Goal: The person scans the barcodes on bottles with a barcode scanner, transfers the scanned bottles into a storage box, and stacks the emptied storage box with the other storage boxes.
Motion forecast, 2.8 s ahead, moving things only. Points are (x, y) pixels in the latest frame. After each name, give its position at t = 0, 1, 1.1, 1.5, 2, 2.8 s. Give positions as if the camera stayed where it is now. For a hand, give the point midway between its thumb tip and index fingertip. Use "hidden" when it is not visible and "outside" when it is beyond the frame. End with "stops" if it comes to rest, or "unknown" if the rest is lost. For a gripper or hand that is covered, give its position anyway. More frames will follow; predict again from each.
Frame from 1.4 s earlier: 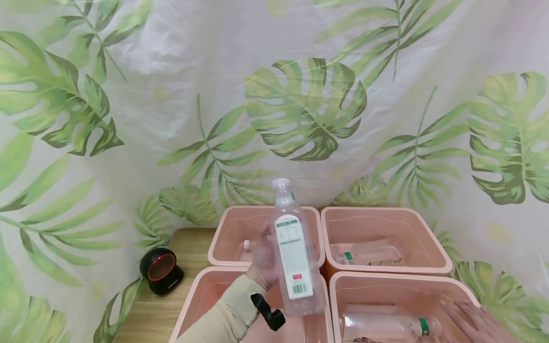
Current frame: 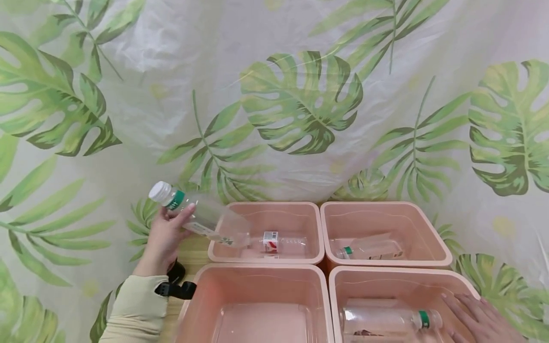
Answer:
clear bottle with green floral label: (204, 216) (159, 245) (160, 249) (158, 255) (167, 218) (270, 214)
left hand: (181, 200) (144, 224) (143, 227) (139, 235) (149, 204) (240, 201)

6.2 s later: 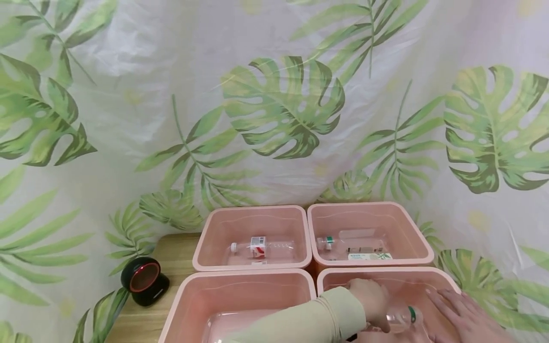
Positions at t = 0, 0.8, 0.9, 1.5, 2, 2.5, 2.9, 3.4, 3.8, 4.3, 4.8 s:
clear bottle with red picture label: (380, 320) (352, 232) (339, 219) (257, 224) (184, 222) (142, 243) (142, 258) (150, 268) (148, 263) (142, 259) (146, 258)
left hand: (371, 316) (331, 232) (318, 222) (240, 206) (170, 209) (124, 229) (121, 243) (130, 254) (127, 251) (122, 246) (126, 245)

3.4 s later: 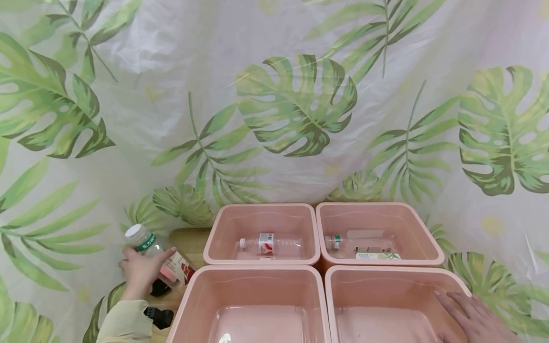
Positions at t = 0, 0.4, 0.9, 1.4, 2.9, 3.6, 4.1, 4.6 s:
clear bottle with red picture label: (163, 259) (162, 254) (157, 249) (160, 248) (225, 217) (288, 223) (311, 220) (343, 227)
left hand: (145, 245) (142, 241) (138, 236) (141, 236) (196, 209) (256, 212) (277, 211) (303, 216)

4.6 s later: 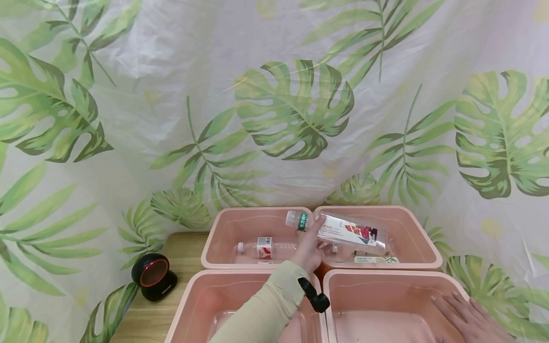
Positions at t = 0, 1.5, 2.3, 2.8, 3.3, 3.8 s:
clear bottle with red picture label: (341, 231) (373, 250) (373, 250) (373, 250) (373, 250) hidden
pink plastic storage box: (251, 320) (251, 320) (247, 321) (242, 325) (213, 304) (303, 271)
left hand: (301, 219) (197, 260) (163, 324) unknown
right hand: (414, 315) (394, 296) (300, 278) (293, 280) (288, 243) (363, 205)

